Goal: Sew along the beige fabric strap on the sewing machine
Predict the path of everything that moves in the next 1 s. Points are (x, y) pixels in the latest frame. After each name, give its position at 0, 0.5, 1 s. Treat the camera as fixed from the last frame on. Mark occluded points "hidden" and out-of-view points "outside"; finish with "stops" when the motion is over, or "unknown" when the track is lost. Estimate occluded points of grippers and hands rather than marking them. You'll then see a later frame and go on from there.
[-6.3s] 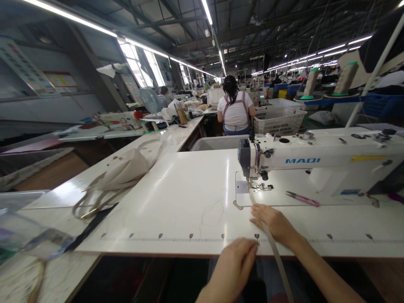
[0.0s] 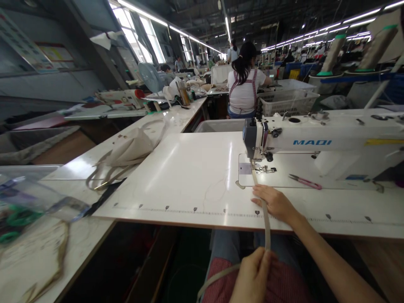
beige fabric strap: (267, 227) (268, 220) (267, 217)

